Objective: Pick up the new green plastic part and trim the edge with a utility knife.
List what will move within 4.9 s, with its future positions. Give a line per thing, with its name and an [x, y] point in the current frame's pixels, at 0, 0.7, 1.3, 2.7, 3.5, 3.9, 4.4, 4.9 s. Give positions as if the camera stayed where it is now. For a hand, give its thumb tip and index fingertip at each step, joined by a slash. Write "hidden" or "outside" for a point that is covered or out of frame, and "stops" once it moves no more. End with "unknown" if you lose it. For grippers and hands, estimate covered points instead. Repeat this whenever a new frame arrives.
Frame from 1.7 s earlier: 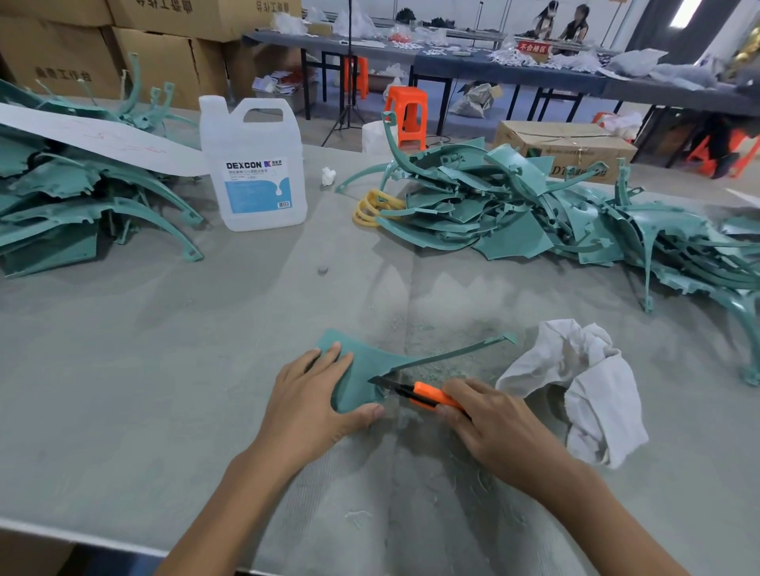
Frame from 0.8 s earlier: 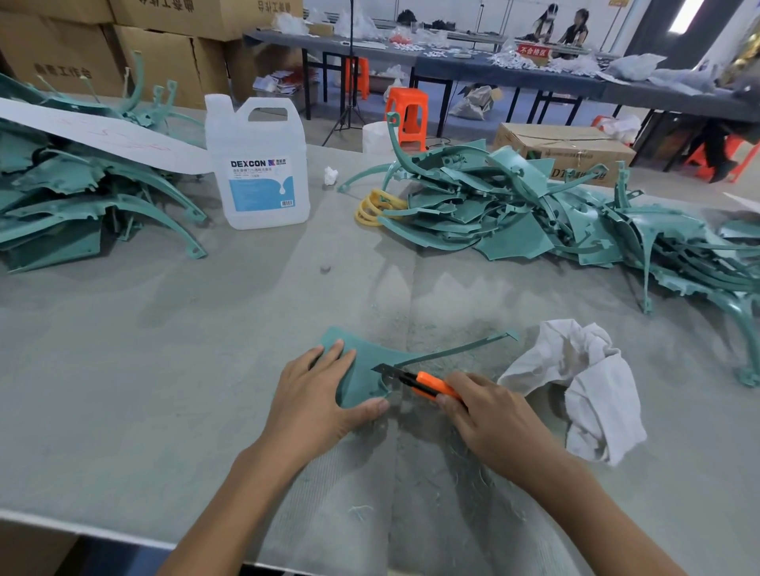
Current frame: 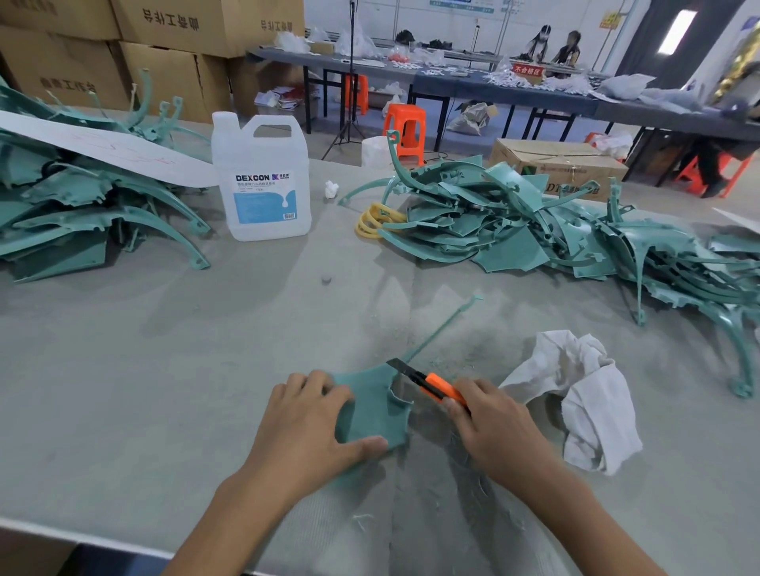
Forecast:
green plastic part with long thin arm: [372, 407] [390, 415] [388, 416] [377, 395] [383, 399] [382, 397] [384, 398] [380, 405]
orange and black utility knife: [437, 385] [440, 366] [471, 333] [459, 440] [466, 425] [472, 417] [469, 444] [493, 418]
left hand: [388, 441]/[355, 394] [411, 456]/[379, 385] [410, 455]/[378, 385] [389, 430]/[353, 387] [388, 431]/[365, 371] [391, 430]/[366, 372] [390, 428]/[364, 372] [389, 464]/[355, 367]
right hand: [445, 395]/[453, 402] [446, 377]/[457, 380] [477, 345]/[490, 352] [472, 456]/[486, 457] [477, 439]/[488, 438] [482, 428]/[495, 431] [481, 460]/[498, 461] [505, 438]/[502, 429]

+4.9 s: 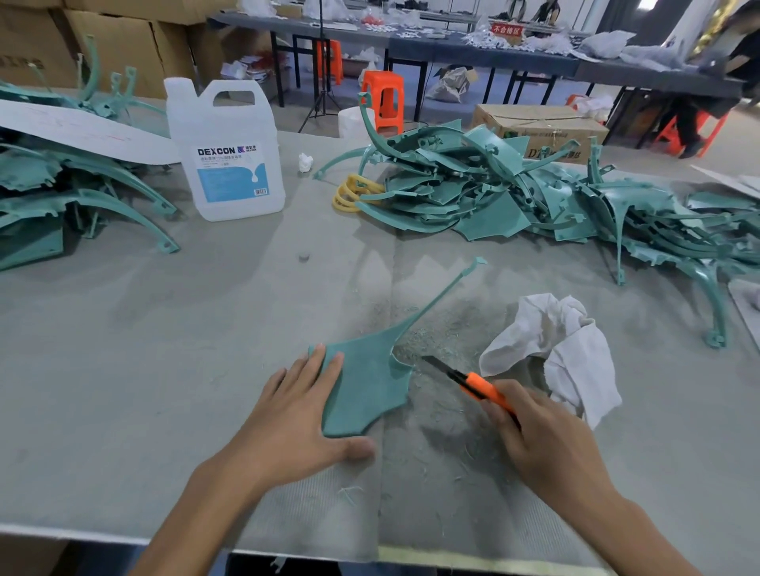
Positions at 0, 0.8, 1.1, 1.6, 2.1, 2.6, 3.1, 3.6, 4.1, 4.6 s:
green plastic part with long thin arm: [365, 379] [371, 335] [368, 336] [373, 318] [364, 317] [364, 315] [373, 314] [362, 322] [359, 325] [361, 329]
orange and black utility knife: [477, 385] [420, 386] [418, 370] [406, 366] [433, 329] [443, 322] [394, 353] [430, 320] [410, 323] [426, 314]
left hand: [376, 436]/[338, 344] [362, 360]/[357, 352] [362, 360]/[356, 353] [352, 339]/[349, 353] [351, 329]/[334, 352] [354, 331]/[340, 351] [359, 340]/[347, 360] [353, 342]/[347, 354] [353, 341]/[349, 352] [354, 359]/[345, 351]
right hand: [490, 403]/[487, 395] [428, 406]/[430, 410] [420, 387]/[435, 404] [411, 388]/[427, 393] [429, 343]/[442, 363] [441, 330]/[447, 345] [397, 378]/[409, 384] [429, 332]/[444, 346] [411, 333]/[426, 346] [421, 329]/[434, 348]

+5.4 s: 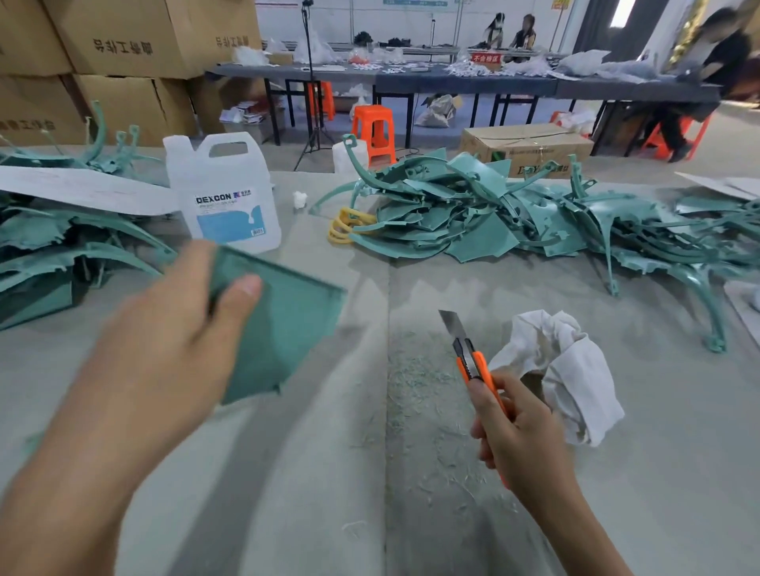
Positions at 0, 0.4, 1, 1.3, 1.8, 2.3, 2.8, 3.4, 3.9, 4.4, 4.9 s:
green plastic part with long thin arm: [271, 330] [334, 374] [341, 372] [335, 368] [346, 369] [346, 371] [351, 364] [350, 365] [349, 351] [350, 360] [376, 369]
orange and black utility knife: [475, 368] [439, 408] [394, 395] [394, 404] [389, 405] [396, 349] [377, 402] [387, 380] [368, 384] [449, 362] [441, 385]
left hand: [244, 273]/[231, 286] [343, 348]/[319, 323] [329, 346]/[326, 326] [331, 365]/[319, 335] [341, 354]/[320, 342] [342, 357]/[325, 342] [332, 360]/[320, 349] [320, 371]/[318, 361] [333, 363]/[327, 364] [336, 345]/[332, 347] [358, 380]/[378, 327]
right hand: [477, 385]/[469, 391] [428, 421]/[423, 422] [389, 400]/[383, 415] [389, 407]/[380, 410] [381, 402]/[372, 405] [389, 346]/[375, 324] [371, 401]/[358, 403] [381, 380]/[367, 362] [360, 391]/[355, 361] [429, 358]/[429, 360] [394, 392]/[417, 378]

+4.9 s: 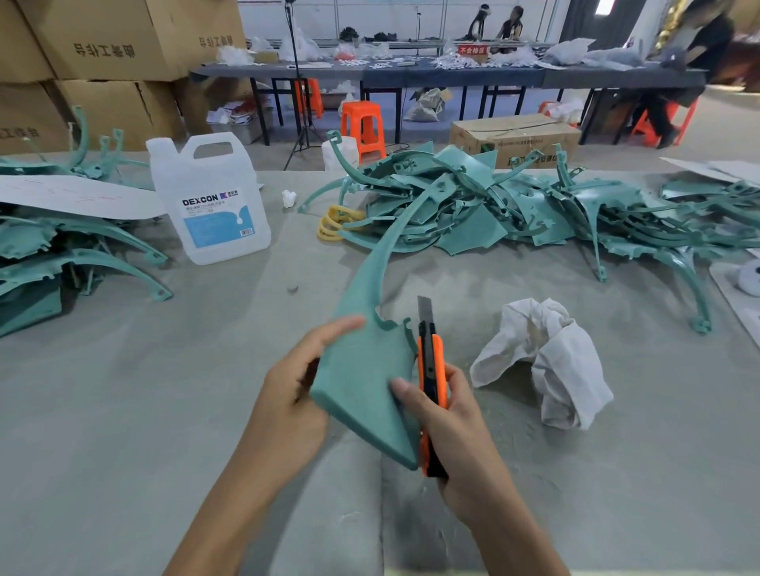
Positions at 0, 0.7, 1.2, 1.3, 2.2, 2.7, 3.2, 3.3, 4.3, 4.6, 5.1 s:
green plastic part with long thin arm: [366, 362] [330, 353] [321, 367] [320, 371] [321, 371] [323, 376] [329, 387] [327, 391] [311, 383] [271, 409] [226, 440]
orange and black utility knife: [431, 375] [424, 386] [384, 411] [379, 413] [403, 320] [434, 315] [378, 356] [379, 371] [438, 321] [454, 325] [425, 341]
left hand: [348, 373]/[365, 320] [298, 402]/[318, 335] [291, 414]/[304, 352] [293, 422]/[304, 359] [304, 406]/[305, 359] [298, 415]/[304, 363] [298, 434]/[310, 371] [297, 433]/[310, 370] [303, 406]/[308, 365] [265, 411]/[238, 382] [343, 373]/[336, 348]
right hand: [384, 384]/[408, 370] [426, 412]/[417, 381] [393, 427]/[400, 418] [388, 427]/[398, 419] [405, 322]/[418, 334] [437, 314]/[449, 331] [382, 359]/[398, 367] [384, 374]/[401, 380] [441, 320]/[455, 334] [433, 308]/[440, 323] [396, 354]/[411, 346]

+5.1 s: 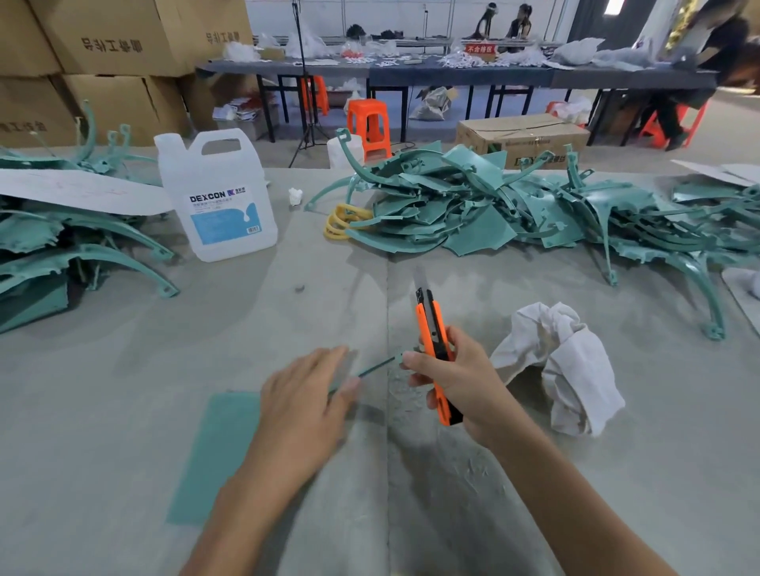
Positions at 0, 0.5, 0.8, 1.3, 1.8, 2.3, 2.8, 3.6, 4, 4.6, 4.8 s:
green plastic part with long thin arm: [232, 442] [244, 436] [244, 437] [242, 425] [241, 417] [238, 418] [242, 427] [252, 459] [277, 458] [308, 492] [319, 495]
orange and black utility knife: [433, 343] [436, 365] [463, 372] [445, 381] [431, 369] [434, 372] [432, 368] [450, 374] [456, 377] stops
left hand: [350, 375]/[342, 349] [381, 380]/[395, 367] [381, 379]/[390, 367] [374, 360]/[378, 374] [374, 359]/[377, 371] [371, 359]/[376, 374] [371, 356]/[377, 372] [377, 351]/[380, 356] [287, 505]/[262, 407] [273, 558]/[272, 516] [307, 549]/[323, 504]
right hand: [404, 356]/[418, 348] [418, 381]/[418, 377] [439, 386]/[445, 384] [441, 393]/[437, 372] [429, 382]/[429, 363] [434, 382]/[432, 363] [431, 380]/[429, 363] [444, 378]/[443, 395] [450, 378]/[444, 392] [451, 381]/[446, 398] [450, 381]/[445, 399]

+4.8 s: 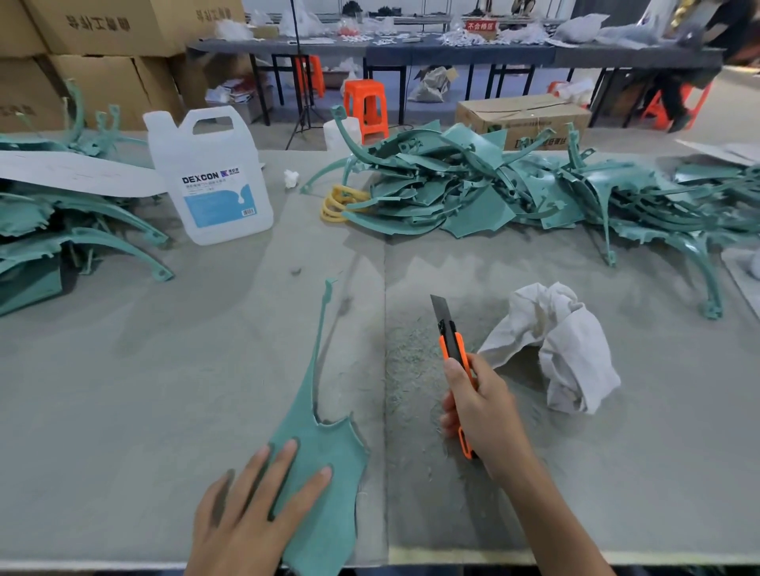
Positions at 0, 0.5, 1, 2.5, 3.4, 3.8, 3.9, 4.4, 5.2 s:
green plastic part with long thin arm: [318, 470] [342, 478] [356, 435] [384, 429] [386, 435] [373, 436] [354, 438] [339, 445] [337, 444]
orange and black utility knife: [455, 359] [428, 361] [410, 397] [410, 383] [411, 391] [421, 344] [415, 362] [403, 389] [397, 378]
left hand: [307, 522]/[323, 479] [301, 536]/[350, 457] [323, 475]/[348, 406] [381, 441]/[381, 408] [378, 451]/[381, 414] [350, 460]/[364, 427] [323, 465]/[348, 425] [326, 506]/[344, 435] [325, 503]/[341, 438]
right hand: [449, 361]/[444, 378] [433, 377]/[425, 367] [416, 404]/[404, 394] [414, 387]/[409, 383] [413, 397]/[411, 394] [424, 351]/[425, 353] [420, 368]/[416, 368] [409, 396]/[403, 391] [403, 386]/[395, 380]

